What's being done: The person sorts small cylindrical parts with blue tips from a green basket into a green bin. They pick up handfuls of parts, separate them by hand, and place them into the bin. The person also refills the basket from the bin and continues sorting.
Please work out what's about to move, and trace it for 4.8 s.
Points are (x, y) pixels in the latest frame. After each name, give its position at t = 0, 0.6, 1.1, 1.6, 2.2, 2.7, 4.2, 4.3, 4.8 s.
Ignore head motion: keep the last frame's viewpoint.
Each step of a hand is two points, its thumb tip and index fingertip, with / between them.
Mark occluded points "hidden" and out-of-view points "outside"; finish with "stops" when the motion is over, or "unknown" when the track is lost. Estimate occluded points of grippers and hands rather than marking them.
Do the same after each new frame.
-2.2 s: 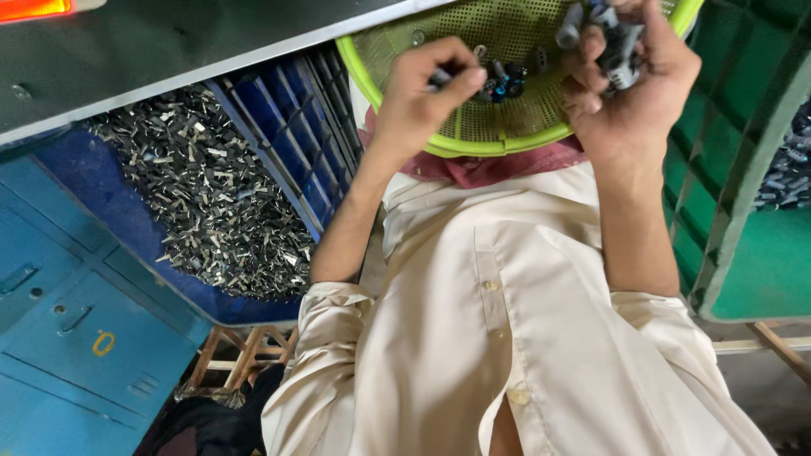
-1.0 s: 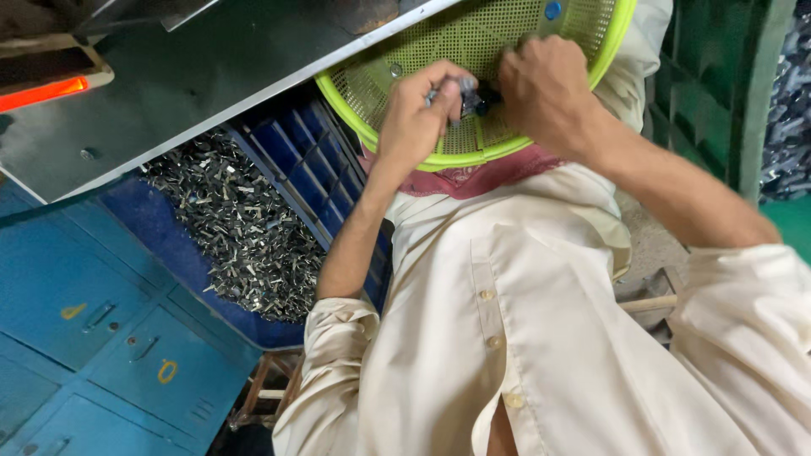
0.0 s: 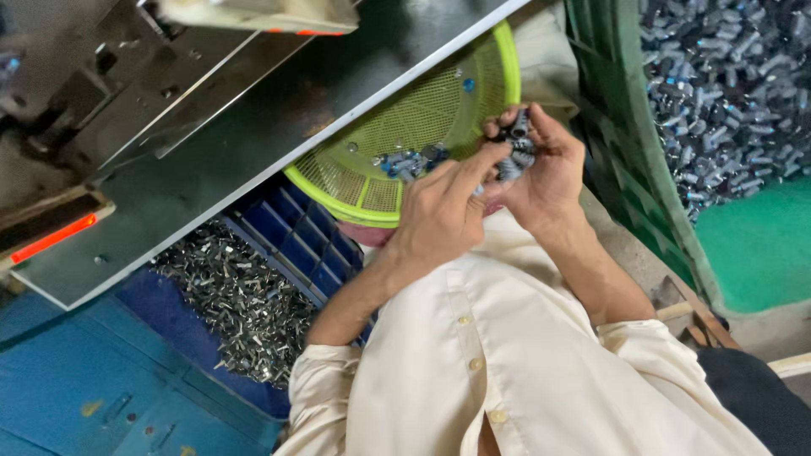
few blue-tipped cylindrical parts: (411, 162) (411, 162) (411, 162) (411, 162) (415, 164) (419, 165) (411, 177) (411, 179) (398, 183)
left hand: (480, 194)/(494, 165) (559, 270)/(579, 235) (447, 306)/(467, 288) (374, 201)/(374, 193) (407, 178)/(411, 157) (418, 189)/(421, 178) (410, 188)/(414, 160) (411, 188)/(413, 166) (396, 179)/(390, 156)
right hand: (541, 103)/(517, 114) (541, 124)/(526, 124) unknown

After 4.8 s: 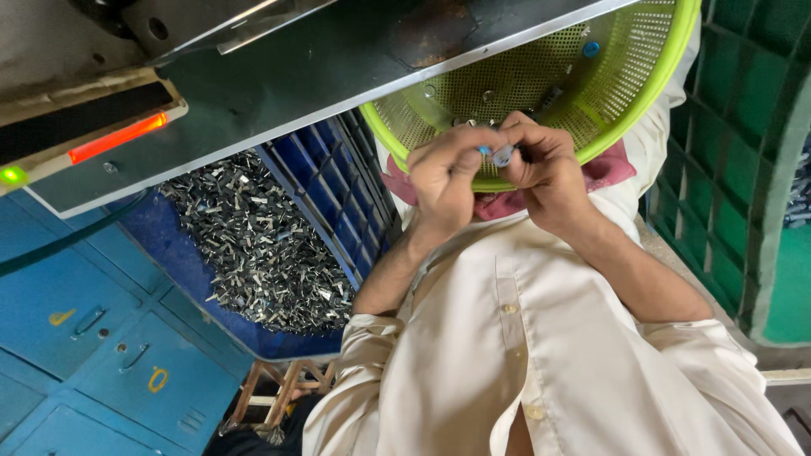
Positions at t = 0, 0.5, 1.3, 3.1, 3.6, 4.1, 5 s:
few blue-tipped cylindrical parts: (497, 155) (548, 117) (526, 161) hidden hidden hidden hidden
left hand: (491, 149)/(497, 122) (490, 140)/(474, 137) (516, 156)/(532, 141) (470, 169)/(465, 171) (442, 123)/(454, 71) (493, 134)/(504, 120) (469, 165)/(483, 156)
right hand: (507, 155)/(499, 152) (536, 130)/(547, 99) (523, 155)/(527, 144) unknown

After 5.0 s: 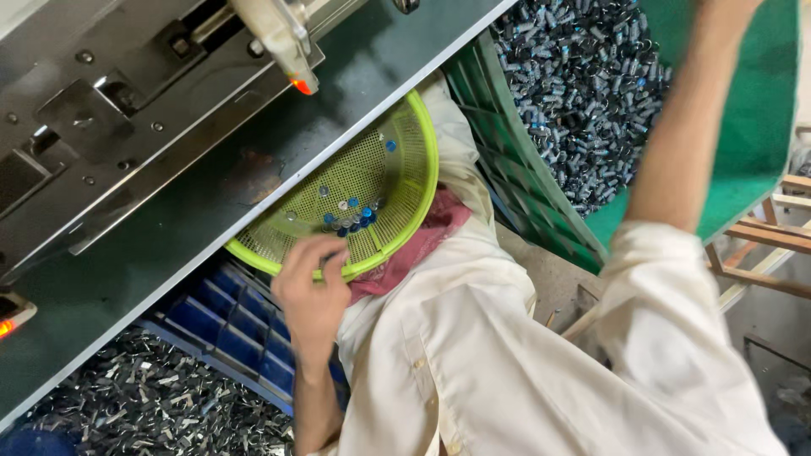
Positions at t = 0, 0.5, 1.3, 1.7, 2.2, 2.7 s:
lime green mesh basket: (337, 184) (337, 184) (359, 197) (501, 193) (556, 149) (589, 133)
loose blue and silver caps: (351, 218) (351, 218) (366, 237) (480, 277) (504, 204) (517, 188)
left hand: (334, 253)/(339, 242) (173, 421)/(129, 420) (332, 284)/(321, 307) (438, 309)/(416, 327) (580, 86)/(589, 60) (551, 41)/(550, 31)

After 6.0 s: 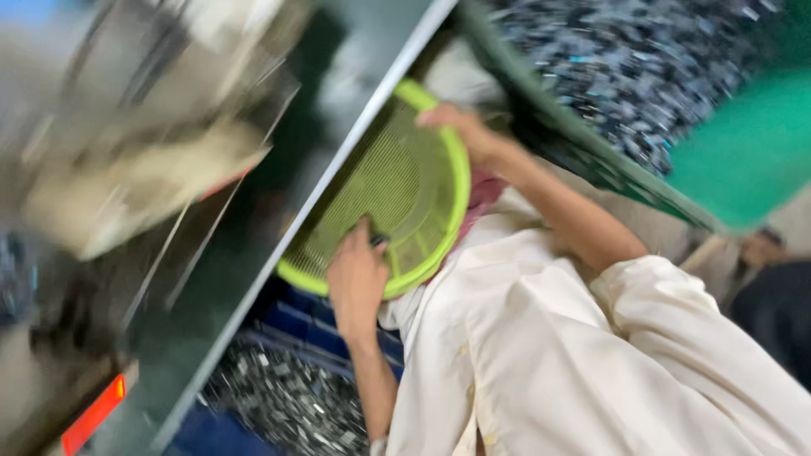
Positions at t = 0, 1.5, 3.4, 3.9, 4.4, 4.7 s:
lime green mesh basket: (374, 190) (359, 202) stops
left hand: (380, 245)/(367, 219) (441, 180)/(445, 166) (415, 218)/(404, 191) (414, 166)/(420, 152) (590, 22)/outside outside
right hand: (431, 117)/(417, 117) (599, 109)/(637, 46) unknown

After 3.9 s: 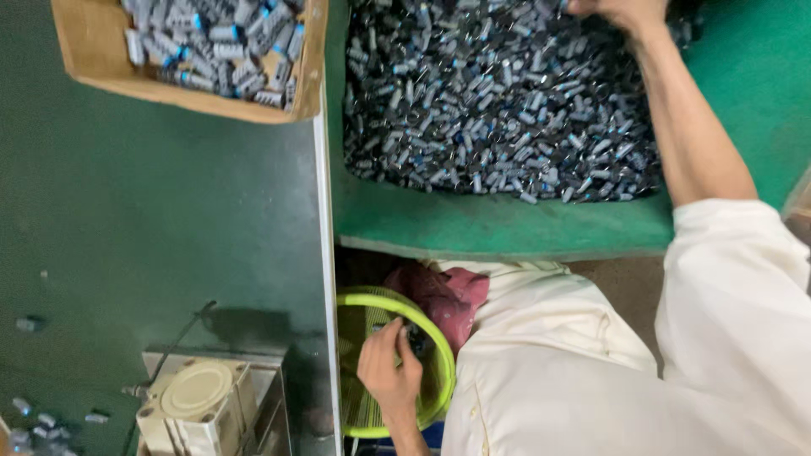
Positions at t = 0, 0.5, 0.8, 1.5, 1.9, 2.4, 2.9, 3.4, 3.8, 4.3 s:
large heap of blue-tipped parts: hidden hidden hidden hidden (555, 24) (552, 35) (564, 47) (620, 58) (650, 61) (484, 272)
left hand: (397, 328)/(395, 319) (448, 188)/(463, 142) (529, 59)/outside (533, 44)/outside (527, 66)/outside (522, 68)/outside (527, 92)/(538, 2) (566, 115)/(559, 30) (625, 112)/(566, 16) (480, 300)/(382, 285)

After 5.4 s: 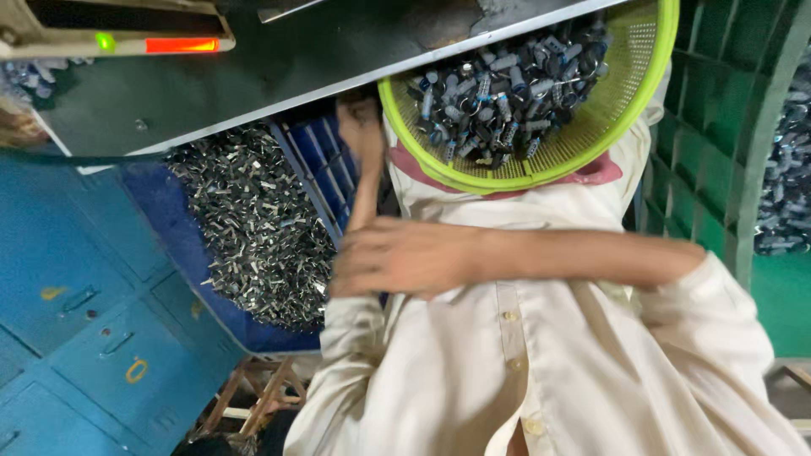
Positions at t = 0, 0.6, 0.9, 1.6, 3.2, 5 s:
lime green mesh basket: (526, 76) (526, 76) (500, 91) (504, 90) (516, 86) (516, 86)
large heap of blue-tipped parts: (507, 95) (507, 95) (486, 101) (461, 99) stops
left hand: (362, 90)/(353, 79) (375, 117)/(367, 105) (409, 162)/(370, 127) (405, 153)/(397, 130) (504, 122)/(515, 98) (500, 156)/(494, 104)
right hand: (399, 282)/(329, 287) (434, 245)/(432, 215) (562, 110)/(594, 72) (718, 170)/(748, 170) outside unknown

